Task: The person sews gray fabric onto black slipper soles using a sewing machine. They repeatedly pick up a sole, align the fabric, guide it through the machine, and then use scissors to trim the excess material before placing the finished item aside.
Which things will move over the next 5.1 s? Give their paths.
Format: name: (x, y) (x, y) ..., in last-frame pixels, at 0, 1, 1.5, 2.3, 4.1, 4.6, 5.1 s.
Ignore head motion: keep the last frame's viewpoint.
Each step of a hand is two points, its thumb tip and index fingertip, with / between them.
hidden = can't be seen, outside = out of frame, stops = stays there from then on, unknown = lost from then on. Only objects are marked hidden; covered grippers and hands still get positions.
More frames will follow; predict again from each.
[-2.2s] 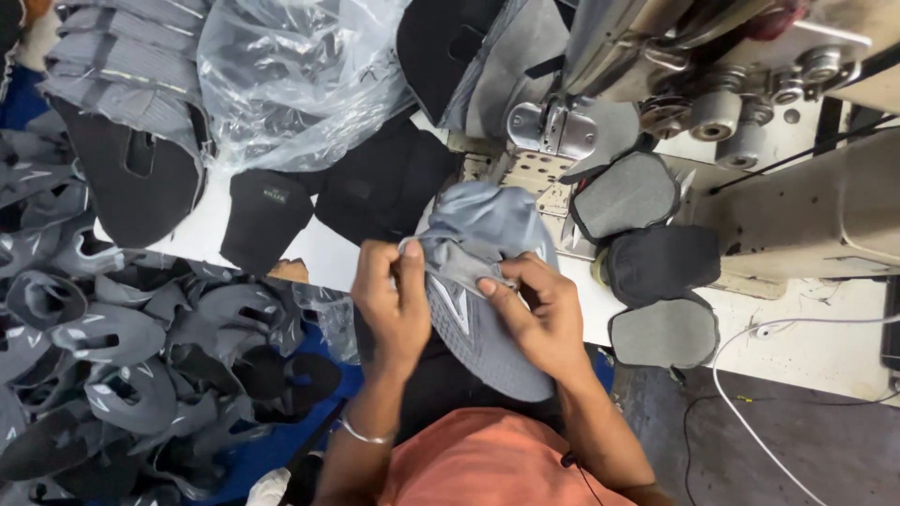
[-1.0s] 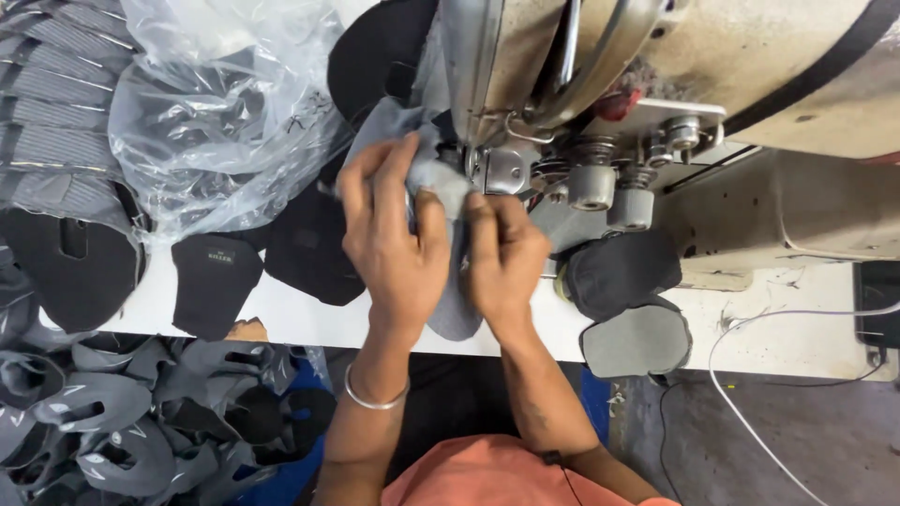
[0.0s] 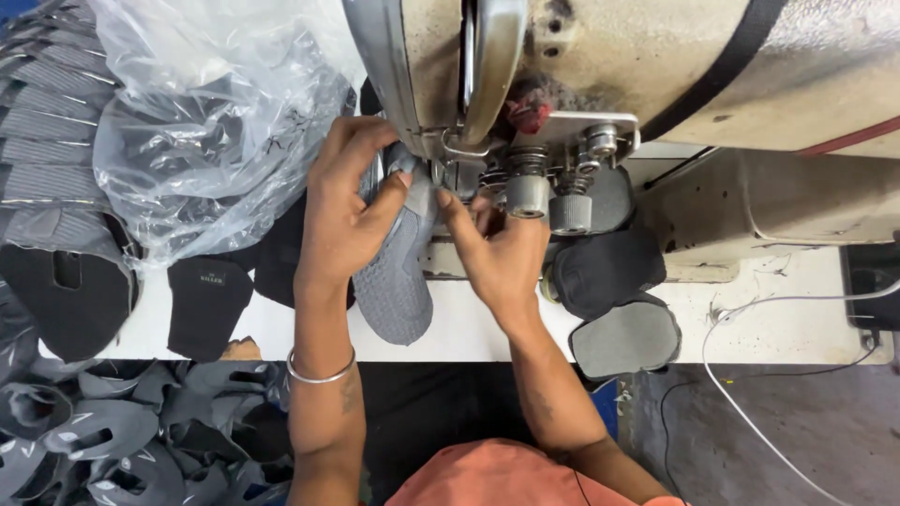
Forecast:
gray shoe upper with black lining: (398, 239) (409, 222) (405, 234) (394, 241) (411, 187) outside (285, 138)
left hand: (401, 178)/(396, 135) (407, 185)/(407, 134) (416, 170)/(413, 123) (409, 165)/(409, 116) (417, 144)/(413, 130) outside (397, 176)/(352, 129)
right hand: (445, 197)/(474, 219) (828, 193)/(825, 197) unknown

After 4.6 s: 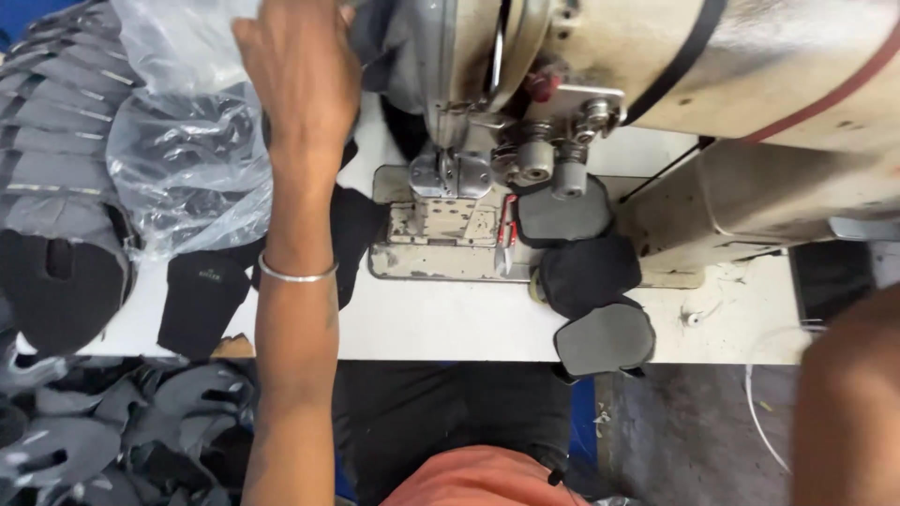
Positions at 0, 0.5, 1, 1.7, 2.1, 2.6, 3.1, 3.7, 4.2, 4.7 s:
gray shoe upper with black lining: (377, 49) (297, 166) stops
gray shoe upper with black lining: (59, 267) (59, 267) (39, 291) (250, 313) (372, 325) (367, 339) (424, 364) (416, 390) (399, 351) (393, 348)
left hand: (338, 38)/(349, 17) (382, 208)/(343, 165) (23, 251)/outside (158, 366)/(191, 331) (308, 341)/(331, 327) (319, 340)/(347, 328) (310, 383)/(309, 366) (389, 418)/(392, 390) (386, 411)/(384, 402) (378, 410)/(378, 397)

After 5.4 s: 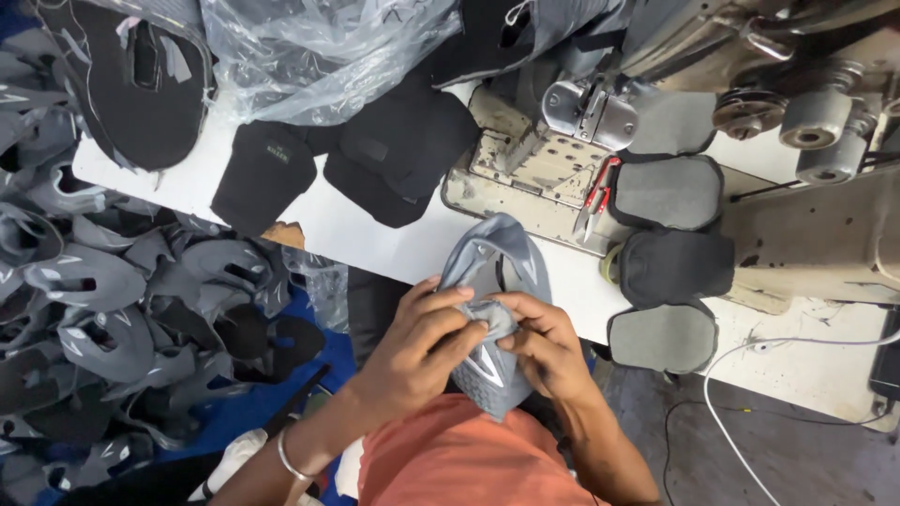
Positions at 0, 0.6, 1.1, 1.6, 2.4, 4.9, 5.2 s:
gray shoe upper with black lining: (492, 312) (458, 229) (486, 140) (524, 178) (475, 177) (503, 150) (504, 148)
left hand: (470, 338)/(482, 323) (446, 249)/(389, 220) (500, 131)/(504, 56) (580, 117)/(597, 64) (576, 81)/(576, 5) (602, 111)/(631, 13) (608, 107)/(637, 10)
right hand: (506, 344)/(484, 304) (450, 257)/(441, 244) (512, 157)/(507, 148) (582, 156)/(568, 178) (570, 152)/(559, 165) outside outside

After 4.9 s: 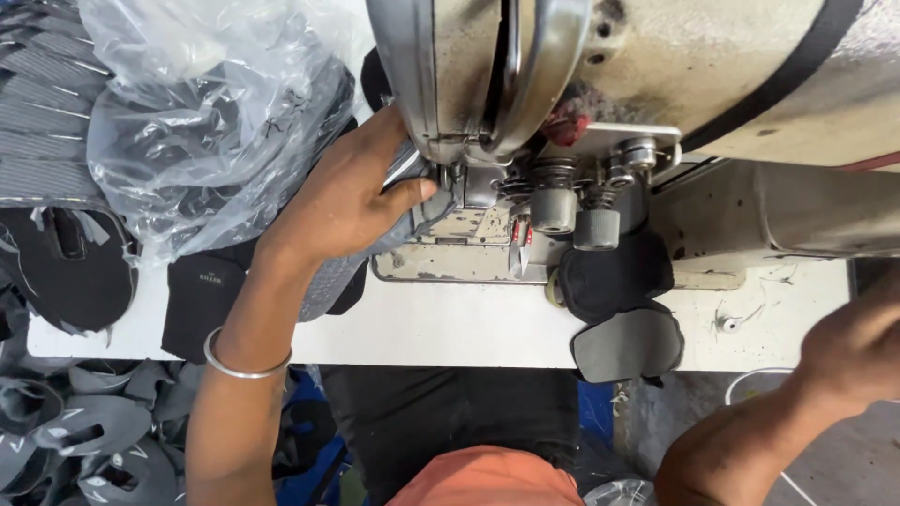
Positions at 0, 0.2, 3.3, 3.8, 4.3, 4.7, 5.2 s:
gray shoe upper with black lining: (380, 232) (383, 228) (375, 107) stops
gray shoe upper with black lining: (67, 242) (67, 242) (67, 242) (84, 207) (51, 252) outside (215, 370)
left hand: (437, 187)/(429, 94) (443, 180)/(440, 86) (347, 186)/(274, 127) (24, 163)/(3, 172) (49, 169)/outside outside (124, 394)/(151, 319)
right hand: (894, 304)/(880, 293) (879, 281)/(880, 272) (751, 248)/(752, 258) (444, 338)/(460, 339) (447, 334)/(463, 337) (442, 336)/(458, 339) (446, 327)/(449, 318)

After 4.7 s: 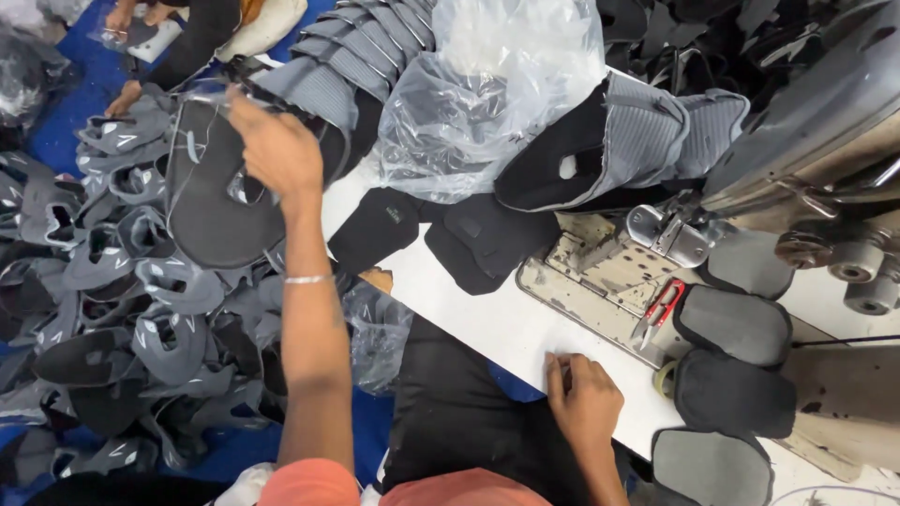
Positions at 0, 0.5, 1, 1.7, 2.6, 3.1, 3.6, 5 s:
gray shoe upper with black lining: (239, 176) (437, 279) (582, 370) (588, 304) (569, 310) (553, 300) (516, 307) (573, 346)
left hand: (283, 112)/(226, 82) (374, 260)/(398, 221) (529, 370)/(551, 337) (590, 401)/(579, 389) (509, 361)/(491, 373) (552, 375)/(554, 359) (507, 384)/(507, 344) (512, 312)/(540, 310)
right hand: (550, 356)/(561, 366) (567, 348)/(568, 343) (633, 388)/(621, 371) (616, 452)/(651, 345) (588, 385)/(582, 352) (591, 377)/(594, 346) (571, 386)/(569, 372) (612, 353)/(593, 366)

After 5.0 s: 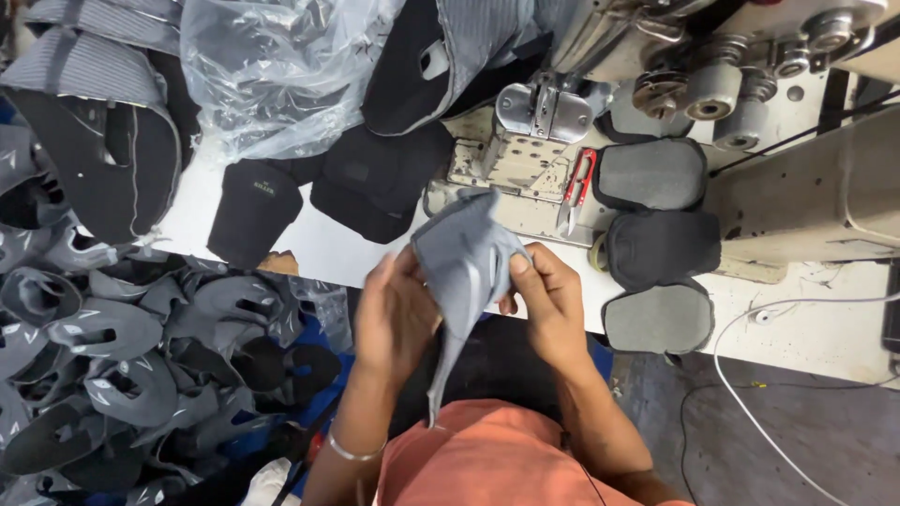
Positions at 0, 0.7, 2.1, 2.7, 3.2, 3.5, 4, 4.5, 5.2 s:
gray shoe upper with black lining: (464, 274) (485, 295) (455, 277) (449, 256) (475, 247) (516, 251) (506, 252) (456, 257) (414, 238)
left hand: (397, 256)/(432, 240) (433, 288)/(461, 271) (454, 289)/(460, 289) (442, 286)/(447, 294) (440, 281)/(442, 266) (419, 279)/(409, 287) (428, 255)/(424, 255) (416, 287)/(344, 240) (383, 238)/(334, 199)
right hand: (520, 259)/(506, 279) (525, 257)/(527, 279) (496, 262)/(504, 263) (475, 287)/(476, 273) (494, 287)/(494, 271) (481, 287)/(495, 279) (480, 297)/(486, 289) (462, 288)/(469, 280) (418, 229)/(416, 234)

